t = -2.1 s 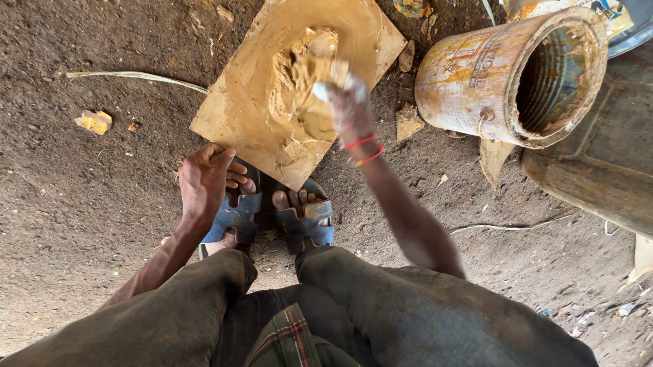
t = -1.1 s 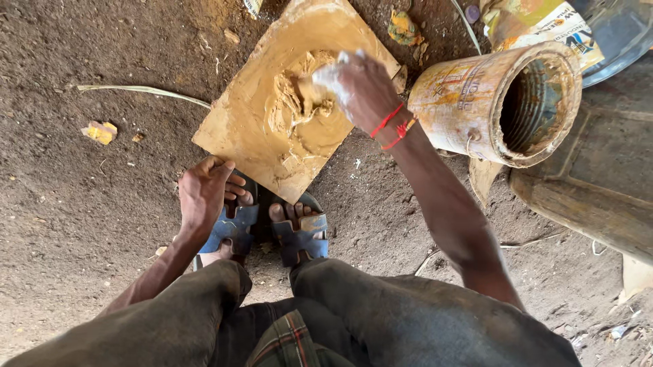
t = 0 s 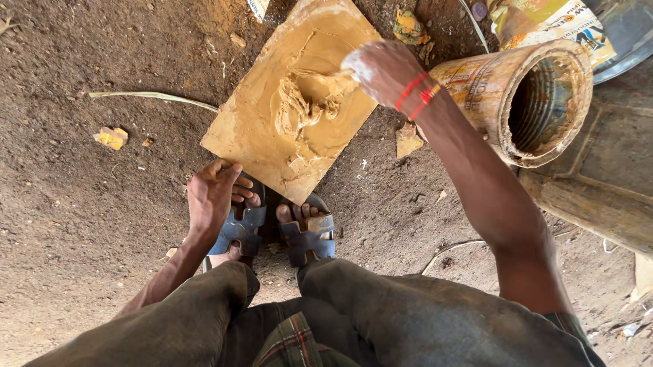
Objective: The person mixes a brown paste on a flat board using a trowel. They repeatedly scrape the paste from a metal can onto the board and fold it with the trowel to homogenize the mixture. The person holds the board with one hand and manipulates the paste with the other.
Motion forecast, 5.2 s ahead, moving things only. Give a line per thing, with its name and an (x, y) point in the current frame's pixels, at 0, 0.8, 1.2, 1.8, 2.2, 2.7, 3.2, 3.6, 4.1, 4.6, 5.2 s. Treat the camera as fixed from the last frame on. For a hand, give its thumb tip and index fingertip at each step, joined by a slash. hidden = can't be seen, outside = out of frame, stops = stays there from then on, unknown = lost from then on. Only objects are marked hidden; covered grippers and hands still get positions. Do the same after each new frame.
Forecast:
paste-covered flat trowel blade: (342, 82) (324, 68) (334, 126) (308, 147) (290, 162) (342, 172) (316, 153) (319, 113) (309, 101) (322, 78) (328, 45)
right hand: (358, 72)/(350, 68) (349, 86)/(340, 76) (354, 124)/(342, 120) (283, 81)/(266, 74) (299, 156)/(295, 152) (357, 188)/(354, 178) (313, 170)/(313, 161) (329, 126)/(324, 117) (331, 108)/(317, 101) (342, 84)/(322, 78) (350, 43)/(335, 29)

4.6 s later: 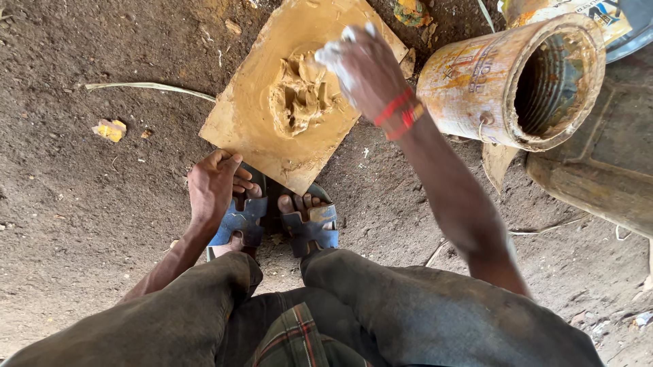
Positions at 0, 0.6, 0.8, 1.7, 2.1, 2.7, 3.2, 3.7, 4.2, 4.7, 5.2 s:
paste-covered flat trowel blade: (320, 65) (326, 31) (346, 48) (329, 87) (333, 119) (285, 7) (345, 96) (305, 82) (302, 95) (293, 88) (275, 80)
right hand: (340, 71)/(320, 65) (348, 27)/(332, 13) (368, 48)/(353, 38) (340, 88)/(338, 81) (340, 146)/(334, 141) (325, 11)/(322, 10) (358, 101)/(363, 89) (332, 105)/(318, 92) (321, 90)/(306, 88) (314, 83)/(295, 81) (293, 66)/(282, 74)

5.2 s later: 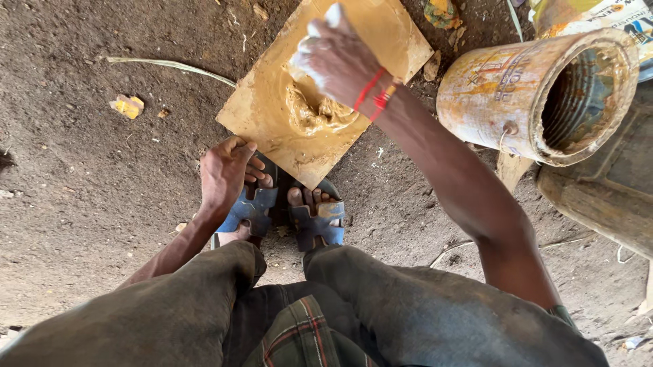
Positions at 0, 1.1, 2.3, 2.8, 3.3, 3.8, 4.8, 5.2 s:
flat rectangular mixing board: (324, 80) (324, 78) (323, 79) (321, 79) (321, 77) (316, 55) (292, 50) (294, 72)
paste-covered flat trowel blade: (298, 69) (347, 73) (357, 73) (354, 75) (352, 102) (402, 60) (398, 116) (354, 152)
left hand: (251, 145)/(256, 148) (251, 143)/(256, 148) (251, 143)/(255, 149) (250, 143)/(254, 148) (248, 142)/(255, 146) (262, 127)/(257, 105) outside unknown
right hand: (317, 56)/(305, 63) (352, 93)/(346, 77) (376, 75)/(359, 66) (356, 85)/(360, 97) (379, 110)/(362, 105) (415, 72)/(413, 53) (408, 136)/(406, 120) (370, 159)/(364, 148)

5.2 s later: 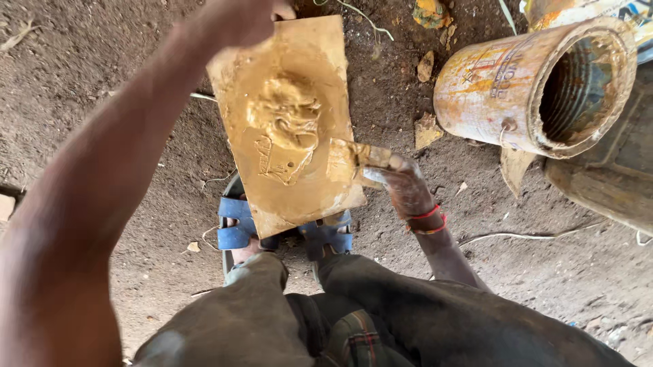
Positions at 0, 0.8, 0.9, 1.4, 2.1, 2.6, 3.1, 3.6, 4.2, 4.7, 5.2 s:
flat rectangular mixing board: (289, 91) (293, 120) (293, 116) (294, 109) stops
paste-covered flat trowel blade: (355, 163) (259, 116) (262, 111) (257, 152) (280, 157) (296, 60) (322, 120) (311, 135) (283, 89) (273, 53) (332, 119)
right hand: (371, 169)/(364, 158) (276, 104)/(259, 95) (274, 95)/(258, 86) (273, 154)/(262, 149) (291, 157)/(280, 153) (319, 80)/(307, 70) (328, 123)/(325, 119) (321, 125)/(304, 121) (303, 89)/(285, 83) (292, 44)/(278, 46) (342, 127)/(340, 112)

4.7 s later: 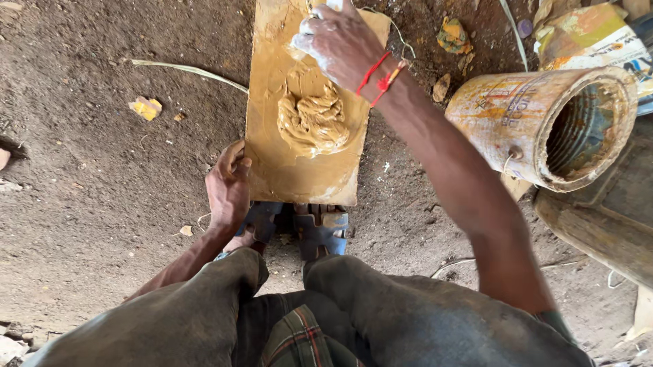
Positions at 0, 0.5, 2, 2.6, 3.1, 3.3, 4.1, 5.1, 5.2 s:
paste-covered flat trowel blade: (300, 50) (346, 123) (293, 112) (293, 113) (283, 107) (273, 65) (345, 123) (301, 43) (291, 19)
right hand: (320, 44)/(306, 45) (354, 132)/(355, 117) (312, 110)/(294, 107) (317, 99)/(293, 96) (295, 96)/(279, 87) (293, 64)/(275, 67) (354, 134)/(351, 121) (326, 53)/(311, 38) (306, 25)/(289, 8)

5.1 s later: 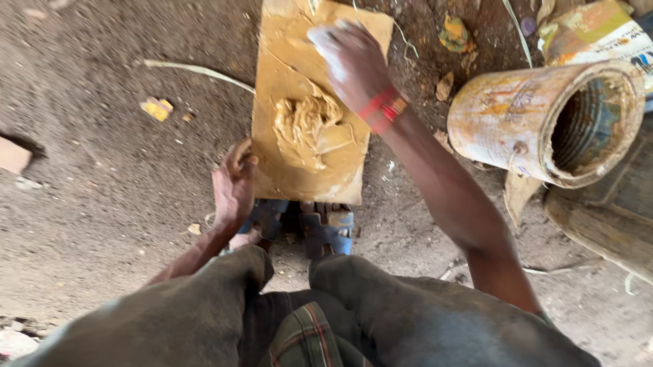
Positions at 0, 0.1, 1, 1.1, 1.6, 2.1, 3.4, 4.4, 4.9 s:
flat rectangular mixing board: (318, 103) (318, 101) (319, 100) (319, 99) (319, 100) (319, 100) (319, 99) (352, 102) (332, 69)
paste-covered flat trowel blade: (306, 43) (297, 21) (347, 92) (352, 105) (299, 24) (279, 23) (328, 46) (417, 94) (452, 122)
left hand: (253, 158)/(248, 140) (252, 156)/(248, 138) (253, 158)/(247, 142) (254, 158)/(248, 142) (254, 157)/(248, 141) (254, 157)/(249, 140) (252, 158)/(247, 141) (317, 126)/(336, 129) (297, 120)/(309, 106)
right hand: (331, 53)/(316, 38) (310, 26)/(294, 10) (364, 87)/(341, 87) (372, 98)/(350, 99) (311, 27)/(293, 24) (294, 23)/(278, 15) (350, 49)/(325, 46) (441, 115)/(443, 108) (466, 167)/(473, 147)

